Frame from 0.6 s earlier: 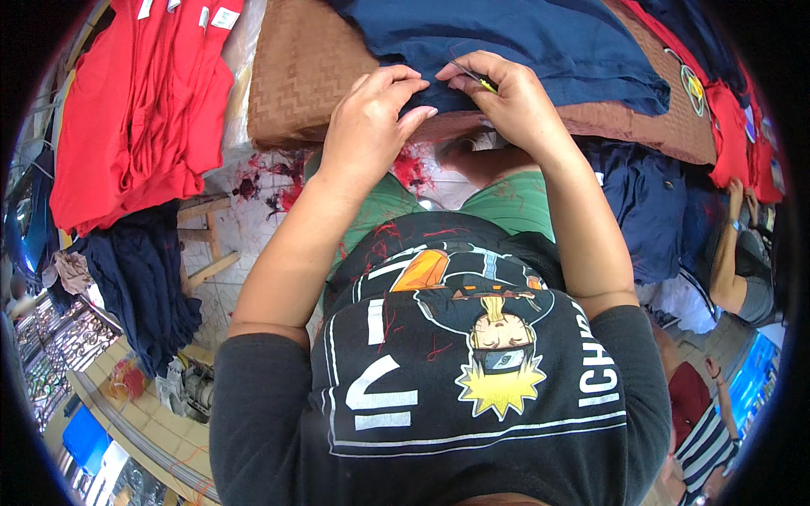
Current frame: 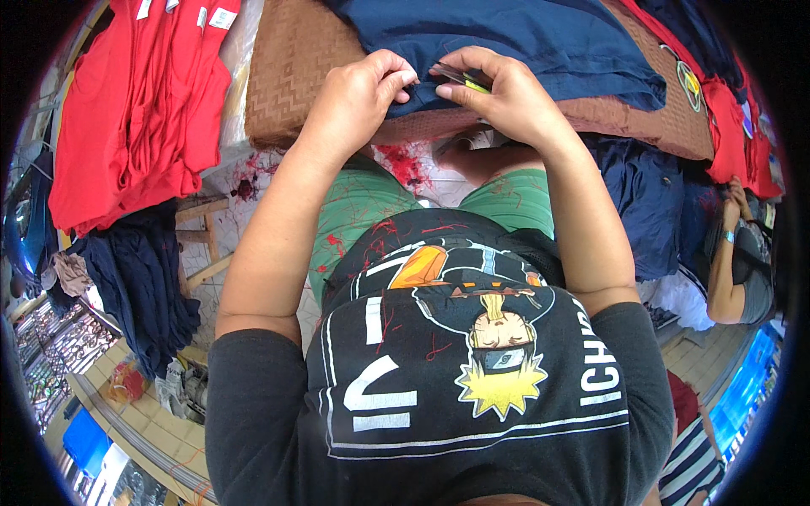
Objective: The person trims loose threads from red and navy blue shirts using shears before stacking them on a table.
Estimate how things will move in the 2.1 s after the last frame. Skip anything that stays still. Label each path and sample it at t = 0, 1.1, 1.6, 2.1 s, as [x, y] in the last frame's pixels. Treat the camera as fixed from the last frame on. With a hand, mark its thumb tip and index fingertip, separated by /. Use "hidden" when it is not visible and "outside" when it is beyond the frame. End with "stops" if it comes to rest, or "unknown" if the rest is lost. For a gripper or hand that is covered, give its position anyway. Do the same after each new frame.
navy blue shirt: [504, 44] [489, 35] [468, 25] [472, 29]
yellow and black thread snips: [464, 80] [505, 81] [577, 74] [660, 46]
left hand: [409, 75]/[405, 75] [406, 96]/[411, 65] [288, 50]/[299, 22] [287, 36]/[295, 21]
right hand: [447, 84]/[441, 71] [493, 87]/[487, 47] [543, 84]/[528, 64] [618, 47]/[608, 36]

